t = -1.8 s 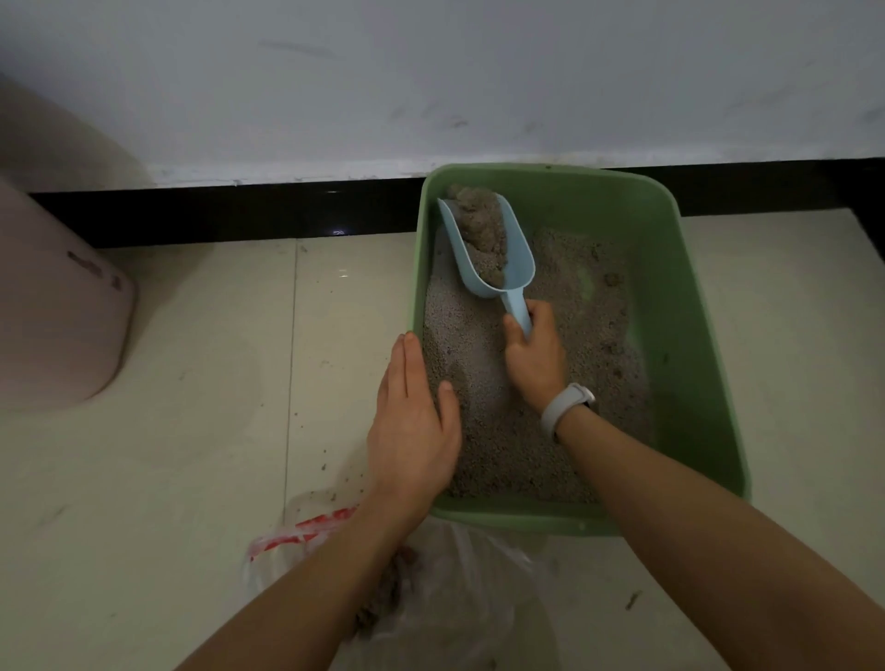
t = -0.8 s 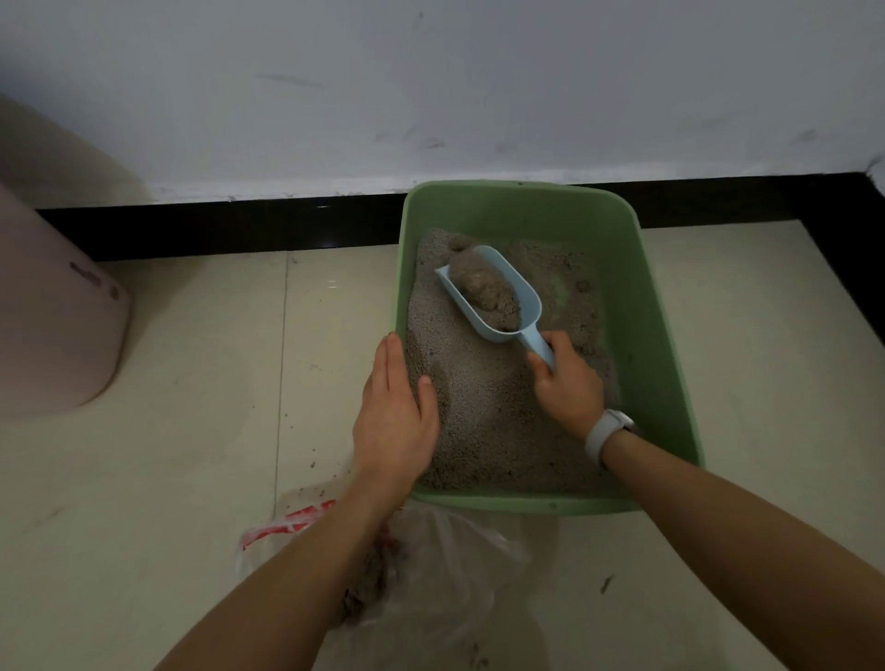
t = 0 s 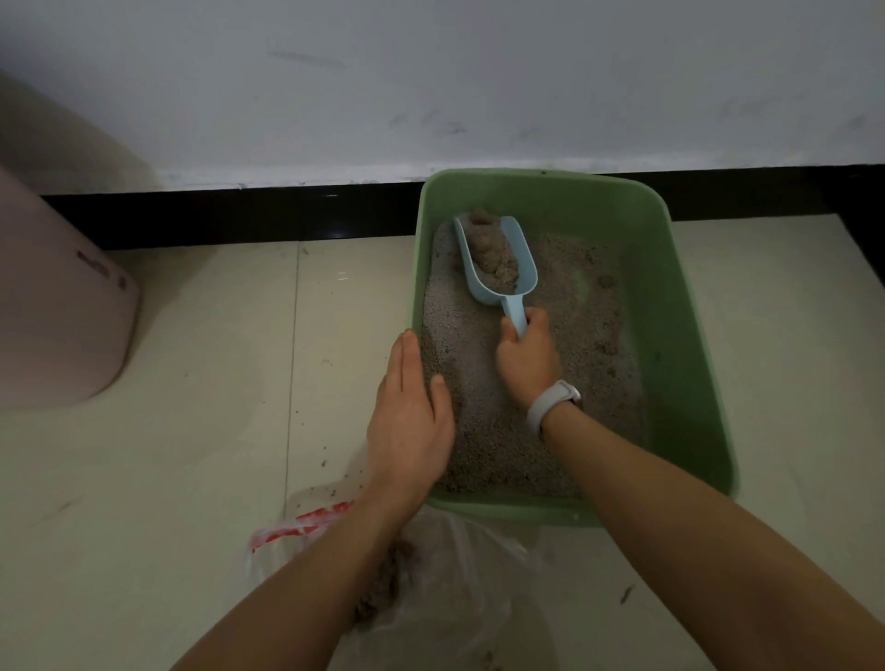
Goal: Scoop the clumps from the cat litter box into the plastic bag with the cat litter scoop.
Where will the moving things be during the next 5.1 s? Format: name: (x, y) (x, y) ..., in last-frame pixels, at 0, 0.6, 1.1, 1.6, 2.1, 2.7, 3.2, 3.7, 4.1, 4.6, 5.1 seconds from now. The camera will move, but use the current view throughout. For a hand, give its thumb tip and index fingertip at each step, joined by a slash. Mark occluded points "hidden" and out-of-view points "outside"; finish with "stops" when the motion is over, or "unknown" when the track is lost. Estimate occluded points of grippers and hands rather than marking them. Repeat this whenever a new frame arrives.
light blue litter scoop: (499, 264) (518, 258) (543, 255) (562, 256) (526, 286) (427, 519) (389, 644) (423, 619) (473, 461) (640, 350) (637, 422)
clear plastic bag with red print: (401, 581) (401, 581) (401, 581) (401, 581) (401, 581) (354, 593) (350, 611) (353, 591) (370, 574) (386, 576) (386, 576)
left hand: (437, 368)/(408, 322) (413, 364)/(399, 336) (411, 364)/(406, 346) (411, 365)/(404, 347) (413, 373)/(399, 344) (277, 552)/(268, 545) (257, 563)/(264, 594) (253, 542)/(237, 601) (247, 490)/(251, 489) (451, 410)/(403, 356) (450, 406)/(404, 354)
right hand: (504, 316)/(515, 314) (517, 320)/(530, 319) (537, 325)/(551, 321) (552, 325)/(562, 323) (558, 368)/(566, 354) (530, 605)/(523, 575) (475, 641)/(462, 590) (519, 562)/(483, 558) (616, 493)/(559, 429) (649, 397)/(644, 402) (618, 465)/(614, 456)

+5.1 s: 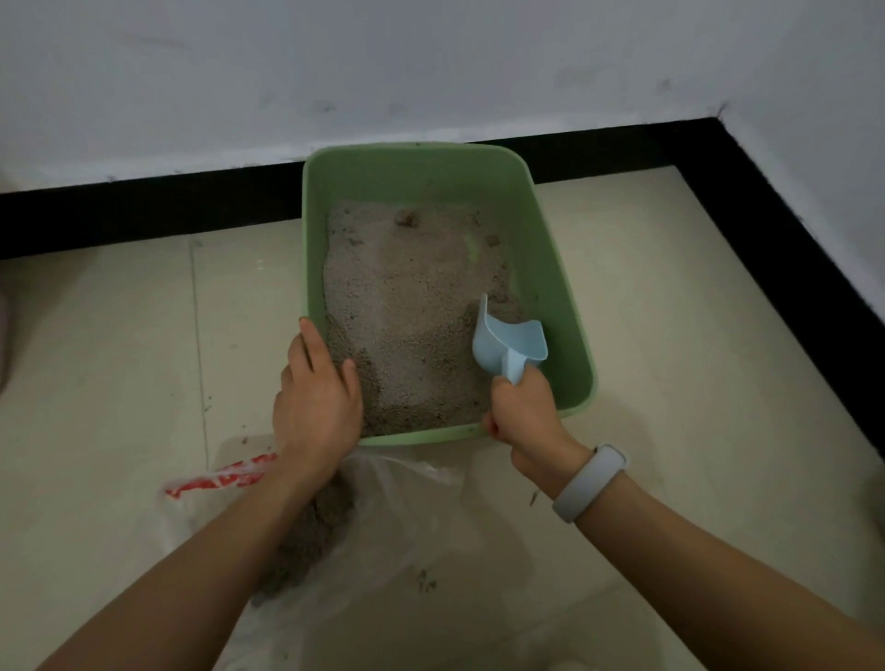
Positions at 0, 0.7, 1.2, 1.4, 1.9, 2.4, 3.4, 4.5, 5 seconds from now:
light blue litter scoop: (509, 344) (483, 378) (499, 332) (527, 305) (521, 329) (504, 270) (475, 233) (428, 237) (417, 225)
left hand: (350, 358)/(302, 318) (351, 353)/(302, 314) (350, 353)/(303, 314) (348, 353)/(301, 314) (348, 353)/(302, 312) (344, 328)/(300, 285) (348, 325)/(299, 281) (349, 320)/(300, 279) (330, 321)/(299, 278)
right hand: (499, 382)/(496, 376) (474, 416)/(465, 407) (510, 366)/(501, 355) (554, 332)/(551, 331) (536, 362)/(537, 366) (513, 308)/(519, 304) (479, 271)/(485, 275) (448, 267)/(455, 263) (436, 280)/(442, 266)

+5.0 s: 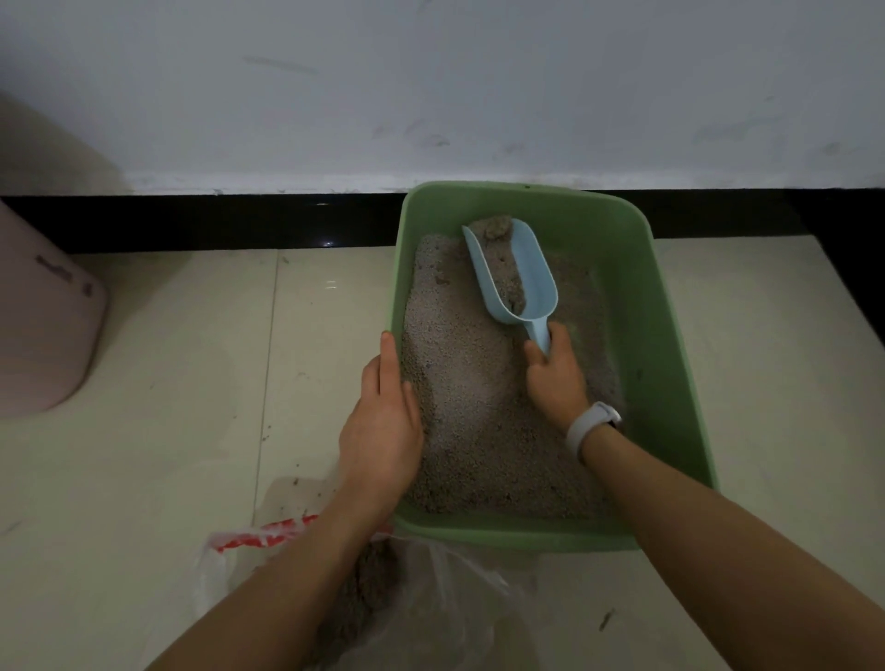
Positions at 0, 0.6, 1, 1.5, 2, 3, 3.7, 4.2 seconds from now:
light blue litter scoop: (514, 277) (501, 290) (489, 288) (474, 269) (479, 266) (511, 306) (415, 655) outside
clear plastic bag with red print: (376, 595) (376, 595) (376, 595) (376, 595) (376, 595) (376, 595) (376, 595) (327, 638)
left hand: (409, 378)/(384, 325) (412, 378)/(385, 324) (412, 378)/(384, 325) (415, 376)/(387, 323) (415, 376)/(385, 322) (414, 374)/(385, 321) (268, 541)/(258, 512) (234, 541)/(240, 567)
right hand: (527, 341)/(534, 325) (558, 315)/(552, 293) (544, 309)/(537, 288) (527, 316)/(522, 290) (493, 332)/(497, 319) (539, 375)/(547, 340) (509, 581)/(500, 519) (493, 642)/(465, 582)

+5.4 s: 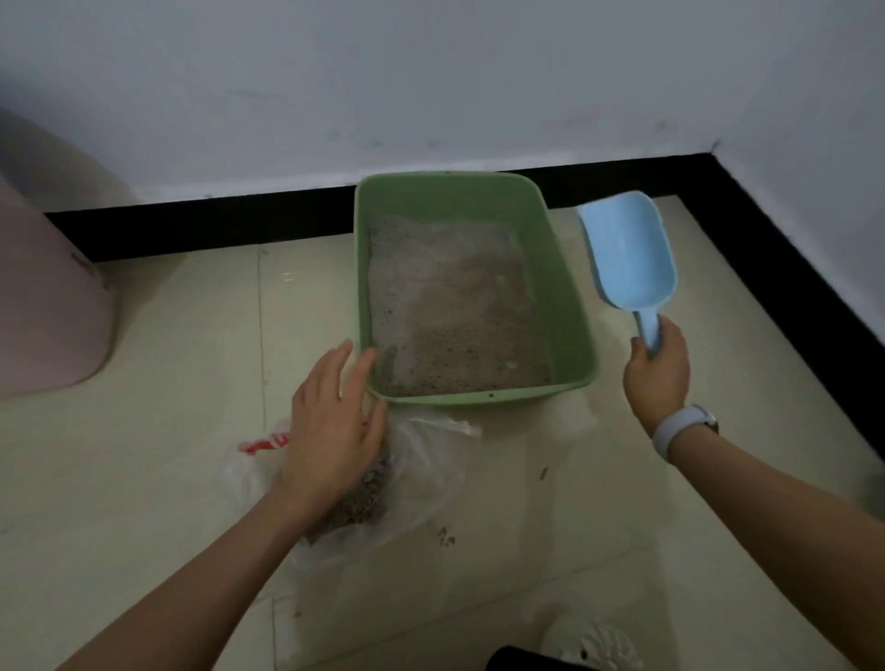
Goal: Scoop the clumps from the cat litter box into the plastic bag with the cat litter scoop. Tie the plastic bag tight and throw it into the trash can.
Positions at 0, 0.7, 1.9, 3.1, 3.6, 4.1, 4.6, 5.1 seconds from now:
light blue litter scoop: (631, 260) (653, 364) (644, 378) stops
clear plastic bag with red print: (362, 487) (362, 487) (317, 461) (326, 459) (332, 473) (338, 475) stops
left hand: (381, 399)/(367, 356) (410, 431)/(403, 387) (240, 345)/(233, 313) (347, 431)/(311, 352) (292, 385)/(296, 405) (285, 399)/(298, 407) (310, 393)/(324, 402) (343, 415)/(340, 443)
right hand: (639, 341)/(645, 323) (633, 378)/(661, 357) (374, 264)/(371, 268) (348, 398)/(356, 331) (351, 382)/(339, 383) (377, 362)/(365, 382) (352, 365)/(340, 387) (346, 369)/(353, 378)

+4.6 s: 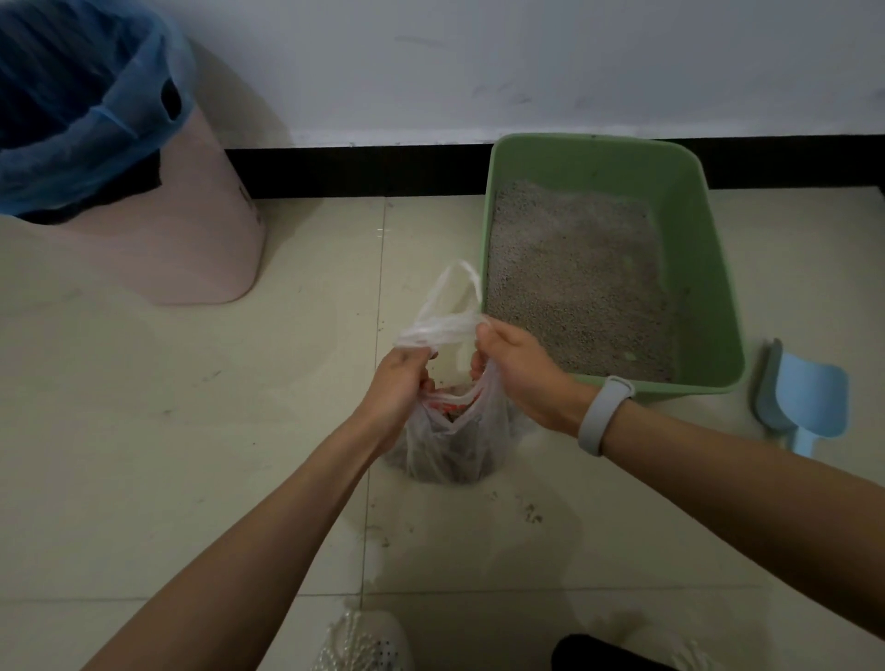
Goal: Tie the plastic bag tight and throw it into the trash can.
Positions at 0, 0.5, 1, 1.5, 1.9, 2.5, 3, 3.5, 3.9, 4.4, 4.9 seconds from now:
clear plastic bag with red print: (451, 429) (456, 430) (453, 435) (458, 428) (447, 435) (448, 443) (449, 437) (461, 447) (460, 444) (460, 440) (456, 437)
left hand: (430, 345)/(442, 355) (459, 371)/(456, 398) (425, 380)/(430, 335) (440, 335)/(463, 331) (366, 353)/(375, 368) (349, 403)/(353, 411) (435, 415)/(415, 441) (485, 421)/(472, 417) (448, 397)/(459, 411) (435, 410)/(444, 397) (433, 433)/(462, 406)
right hand: (475, 324)/(463, 344) (469, 327)/(478, 336) (474, 391)/(484, 400) (473, 344)/(475, 352) (520, 349)/(533, 365) (526, 433)/(536, 425) (499, 397)/(511, 412) (471, 368)/(488, 394) (474, 398)/(474, 414) (494, 418)/(485, 431) (461, 378)/(463, 440)

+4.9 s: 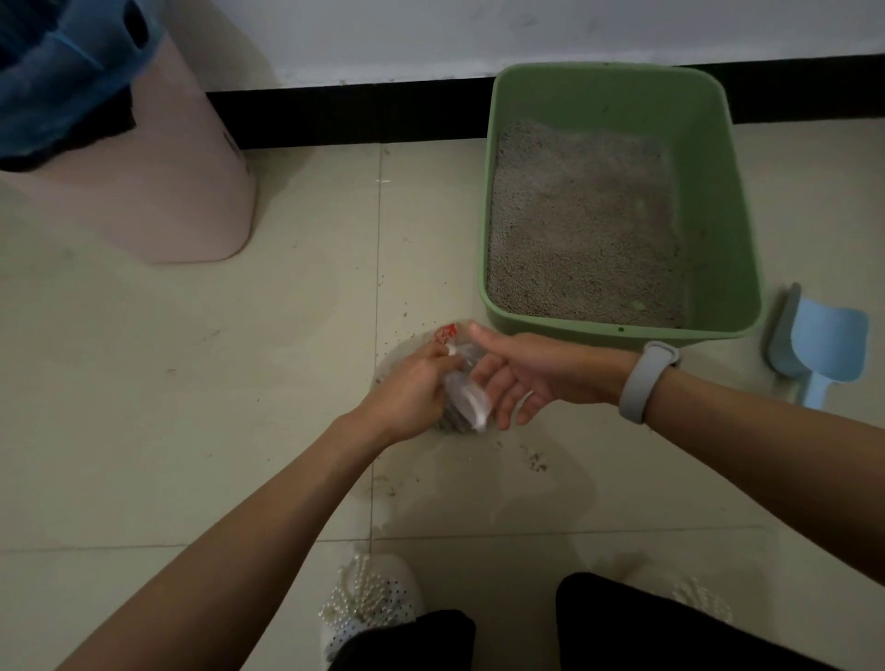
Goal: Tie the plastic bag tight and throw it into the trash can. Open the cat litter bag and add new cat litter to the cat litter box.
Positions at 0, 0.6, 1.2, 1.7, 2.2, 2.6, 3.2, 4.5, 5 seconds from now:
clear plastic bag with red print: (459, 387) (464, 391) (463, 401) (451, 397) (458, 396) (317, 299) outside outside outside
left hand: (436, 385)/(466, 358) (448, 365)/(449, 358) (446, 379)/(444, 374) (393, 376)/(396, 376) (435, 373)/(432, 367) (303, 251)/(299, 275) outside unknown
right hand: (463, 326)/(467, 390) (470, 428)/(478, 424) (534, 385)/(530, 377) (545, 403)/(551, 391) (499, 349)/(475, 319) (391, 212)/(369, 181) (13, 15)/outside unknown

